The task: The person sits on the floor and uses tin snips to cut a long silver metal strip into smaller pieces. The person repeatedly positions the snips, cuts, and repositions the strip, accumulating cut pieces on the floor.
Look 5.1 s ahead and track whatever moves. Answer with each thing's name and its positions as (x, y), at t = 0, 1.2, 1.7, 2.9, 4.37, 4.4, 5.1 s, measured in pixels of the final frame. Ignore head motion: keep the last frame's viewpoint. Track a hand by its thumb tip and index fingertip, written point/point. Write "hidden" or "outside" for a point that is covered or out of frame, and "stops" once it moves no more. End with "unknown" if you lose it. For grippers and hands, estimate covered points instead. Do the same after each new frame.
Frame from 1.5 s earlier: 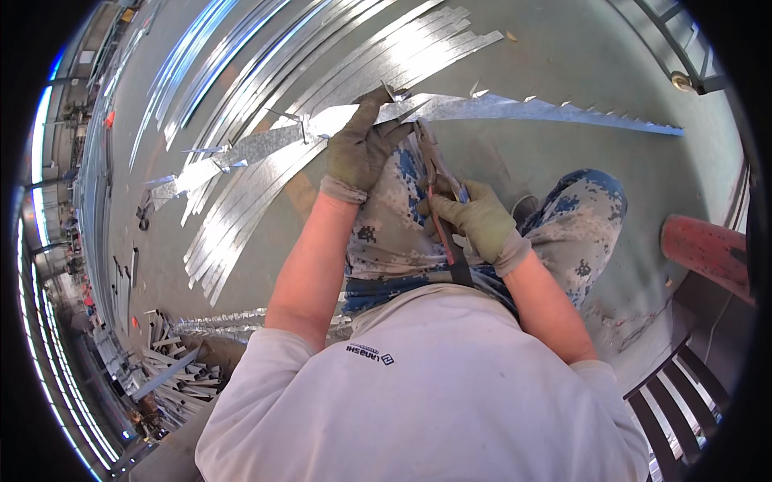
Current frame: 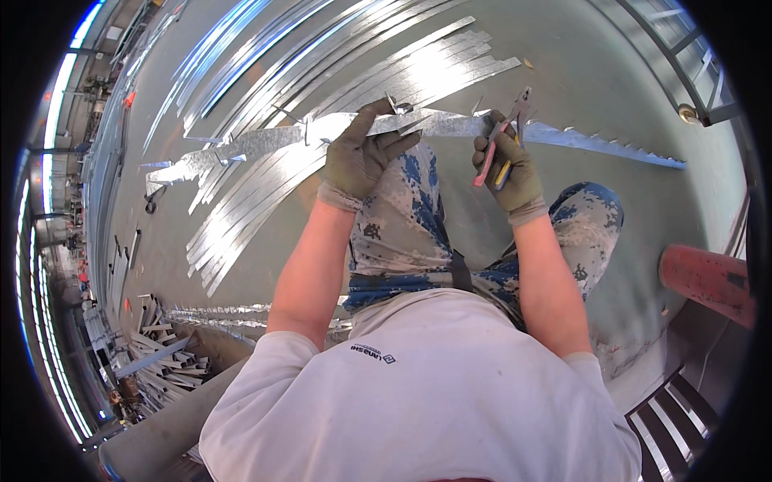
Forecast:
long barbed silver metal strip: (388, 123) (358, 119) (373, 117) (375, 119) (364, 115) (365, 117) (367, 111)
snips with red and yellow handles: (509, 135) (442, 194) (435, 189) (431, 186) (440, 183) stops
left hand: (364, 109)/(390, 102) (401, 119)/(411, 102) (316, 102)/(400, 96) (318, 100)/(400, 99) (309, 110)/(387, 88) (310, 108)/(387, 87) (412, 96)/(431, 92)
right hand: (501, 136)/(493, 115) (433, 212)/(429, 199) (423, 207)/(424, 203) (418, 201)/(417, 198) (456, 200)/(413, 184) (456, 198)/(414, 182) (449, 188)/(415, 173)

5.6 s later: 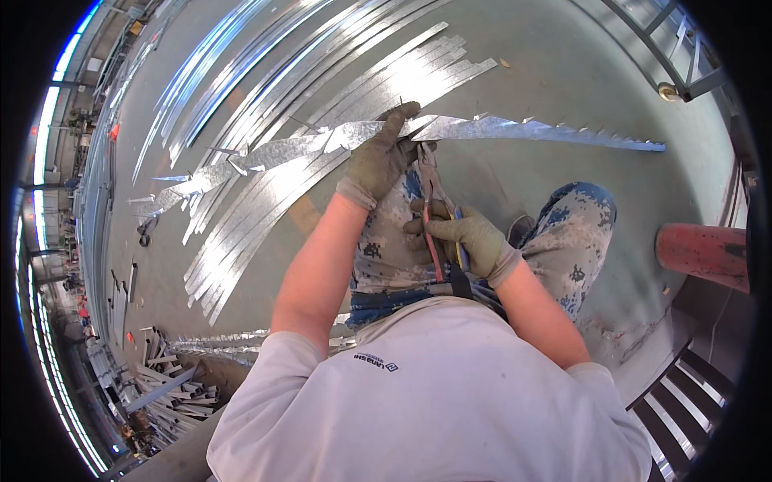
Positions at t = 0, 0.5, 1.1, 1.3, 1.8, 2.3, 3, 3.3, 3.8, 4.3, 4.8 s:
long barbed silver metal strip: (359, 133) (358, 133) (362, 135) (359, 136) (356, 134) (358, 134) (395, 129) (399, 129) (399, 128) (400, 129) (394, 134)
snips with red and yellow handles: (435, 199) (437, 194) (437, 194) (434, 190) (434, 192) (461, 192) (468, 188) stops
left hand: (391, 111)/(416, 109) (389, 113)/(415, 110) (389, 117)/(414, 111) (383, 119)/(406, 110) (382, 118)/(404, 109) (375, 121)/(395, 108) (372, 122)/(394, 108) (370, 121)/(393, 111) (370, 123)/(391, 111) (372, 125)/(391, 110) (357, 135)/(373, 114)
right hand: (428, 222)/(415, 212) (425, 216)/(428, 214) (426, 218)/(423, 209) (431, 213)/(416, 205) (428, 220)/(413, 205) (450, 217)/(445, 202) (455, 207)/(456, 202) (456, 207)/(458, 194) (454, 207)/(455, 198) (456, 210)/(455, 200) (470, 205)/(446, 201)

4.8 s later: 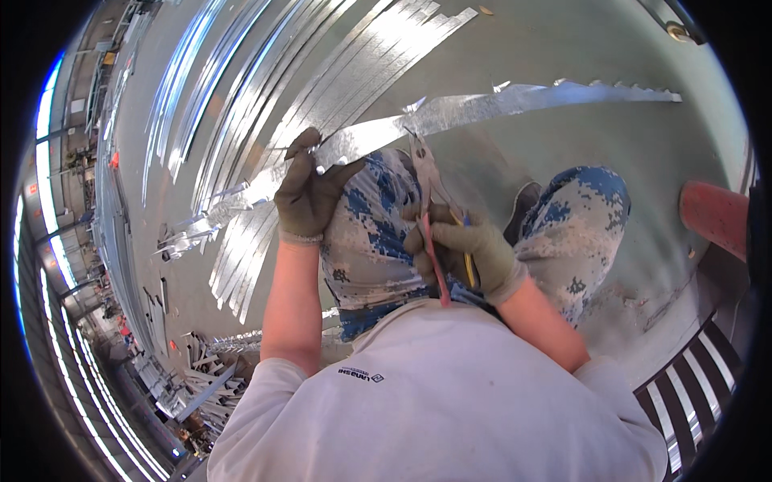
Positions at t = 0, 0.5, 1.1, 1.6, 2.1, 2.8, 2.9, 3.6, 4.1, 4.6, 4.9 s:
long barbed silver metal strip: (338, 147) (332, 149) (332, 143) (335, 147) (337, 146) (327, 152) (326, 154) (331, 148) (277, 172) (271, 190) (281, 191)
snips with red and yellow handles: (433, 199) (436, 205) (452, 200) (460, 189) (455, 189) (447, 195) (448, 198) (453, 203) (539, 127) (510, 117) (476, 125)
left hand: (295, 162)/(309, 130) (287, 167)/(303, 132) (294, 149)/(314, 124) (298, 152)/(316, 127) (297, 154)/(315, 128) (286, 166)/(302, 133) (285, 171)/(298, 137) (297, 156)/(313, 129) (281, 175)/(295, 150) (236, 239)/(243, 184) (270, 235)/(275, 177)
right hand: (431, 226)/(410, 214) (457, 239)/(404, 217) (448, 235)/(426, 208) (451, 223)/(449, 199) (445, 217)/(445, 202) (447, 228)/(432, 214) (453, 229)/(428, 217) (451, 239)/(437, 214) (542, 117)/(529, 98) (512, 109)/(499, 82) (479, 116)/(467, 93)

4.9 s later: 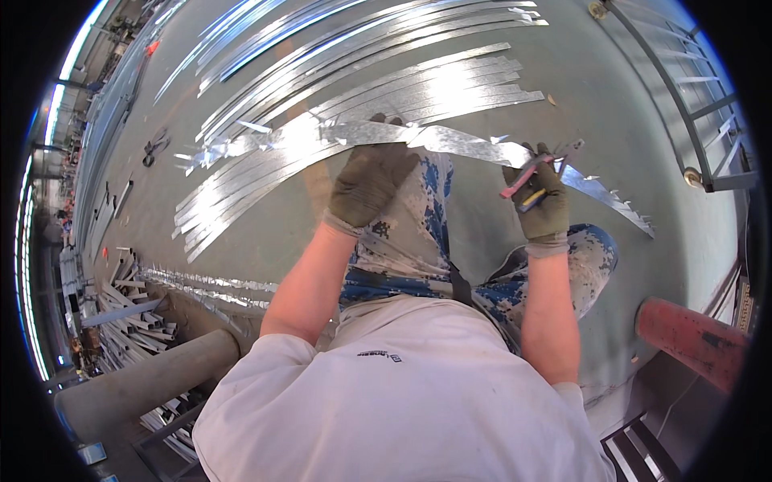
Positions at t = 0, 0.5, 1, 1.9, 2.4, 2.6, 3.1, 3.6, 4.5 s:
long barbed silver metal strip: (380, 133) (408, 136) (407, 138) (432, 124) (435, 127) stops
snips with red and yellow handles: (538, 170) (536, 165) (538, 166) (478, 204) (472, 201) stops
left hand: (360, 156)/(383, 119) (437, 133)/(450, 116) (365, 135)/(427, 114) (387, 90)/(432, 108) (390, 95)/(433, 115) stops
right hand: (545, 164)/(540, 147) (534, 159)/(528, 141) (538, 162)/(530, 144) (466, 224)/(462, 211) (456, 221)/(457, 217) (457, 217)/(458, 212) (457, 217)/(458, 212) (457, 217)/(463, 208) (456, 216)/(456, 209)

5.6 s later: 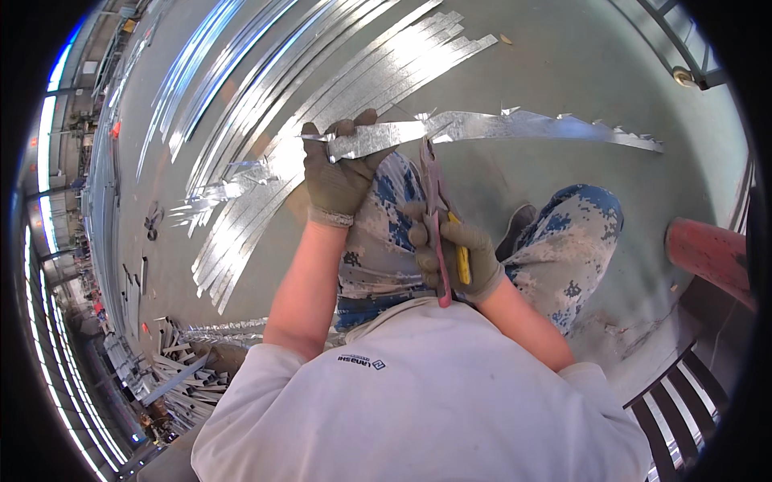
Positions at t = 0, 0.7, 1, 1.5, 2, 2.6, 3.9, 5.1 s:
snips with red and yellow handles: (438, 211) (459, 200) (457, 198) (455, 199) (457, 196) (467, 192) (456, 197) (441, 212)
left hand: (302, 131)/(343, 127) (300, 131)/(343, 130) (302, 133)/(344, 132) (302, 132)/(343, 131) (297, 134)/(342, 132) (296, 137)/(342, 132) (296, 136)/(344, 131) (294, 143)/(328, 140)
right hand: (457, 226)/(411, 210) (447, 228)/(446, 209) (444, 231)/(446, 208) (443, 227)/(444, 206) (446, 225)/(445, 207) (464, 215)/(465, 201) (443, 228)/(441, 210) (443, 238)/(416, 223)

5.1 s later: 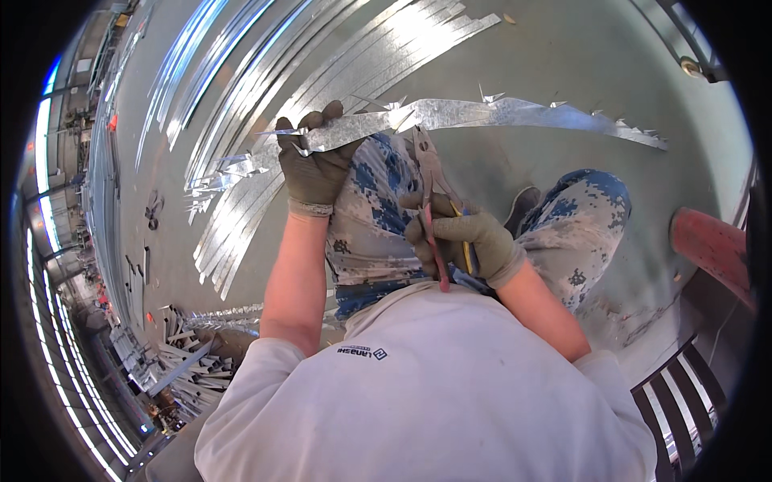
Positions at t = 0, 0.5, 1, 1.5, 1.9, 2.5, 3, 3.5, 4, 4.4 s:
long barbed silver metal strip: (338, 131) (342, 136) (327, 156) (319, 156) (317, 168) (339, 144) (351, 137) stops
snips with red and yellow handles: (434, 193) (513, 175) (523, 145) (520, 127) (499, 131) (474, 179) (444, 193) stops
left hand: (277, 124)/(311, 119) (277, 124)/(319, 125) (260, 155)/(299, 143) (282, 170)/(305, 129) (297, 155)/(326, 128) (314, 130)/(332, 105) (318, 127)/(344, 98) (320, 127)/(344, 99) (319, 128)/(343, 101) (326, 130)/(342, 104)
right hand: (436, 222)/(408, 204) (499, 187)/(490, 158) (514, 149)/(506, 119) (510, 134)/(499, 104) (490, 137)/(478, 110) (460, 198)/(453, 166) (433, 225)/(433, 200) (431, 222)/(433, 199) (430, 212)/(434, 197) (430, 222)/(427, 205)

